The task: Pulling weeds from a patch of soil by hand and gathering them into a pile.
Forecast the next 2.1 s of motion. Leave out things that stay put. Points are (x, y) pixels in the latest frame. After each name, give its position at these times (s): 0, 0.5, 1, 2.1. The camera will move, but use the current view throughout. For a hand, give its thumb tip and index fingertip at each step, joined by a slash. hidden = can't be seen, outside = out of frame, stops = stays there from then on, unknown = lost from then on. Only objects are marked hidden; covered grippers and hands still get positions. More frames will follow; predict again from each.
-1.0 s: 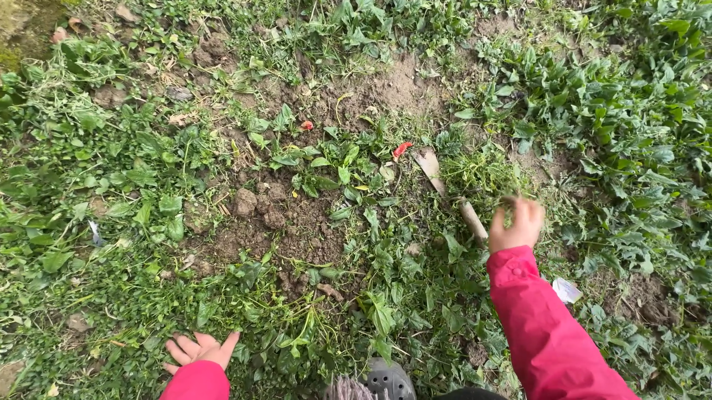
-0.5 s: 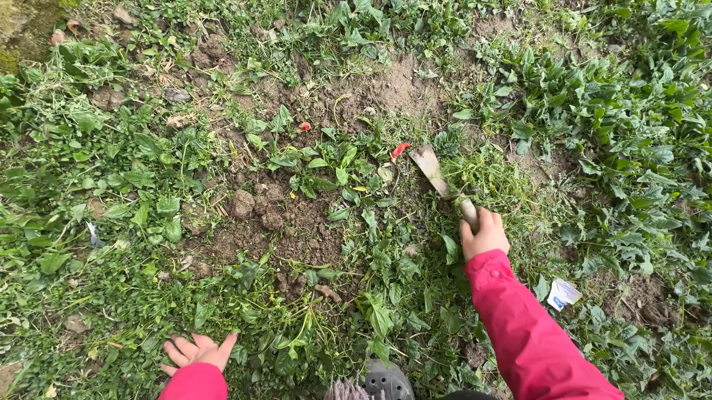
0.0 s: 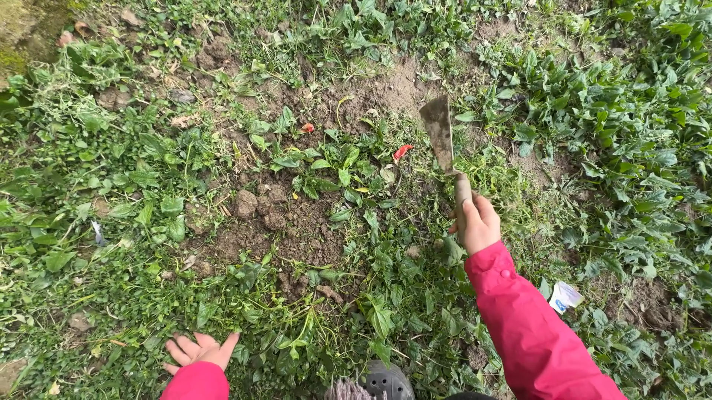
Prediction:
metal trowel with wooden handle: (454, 168) (412, 183) (408, 187) (408, 187)
bunch of green weeds: (491, 179) (491, 179) (491, 179) (505, 187)
right hand: (465, 202)/(463, 194) (431, 206)/(435, 209) (443, 215)/(463, 171) (500, 213)/(513, 199)

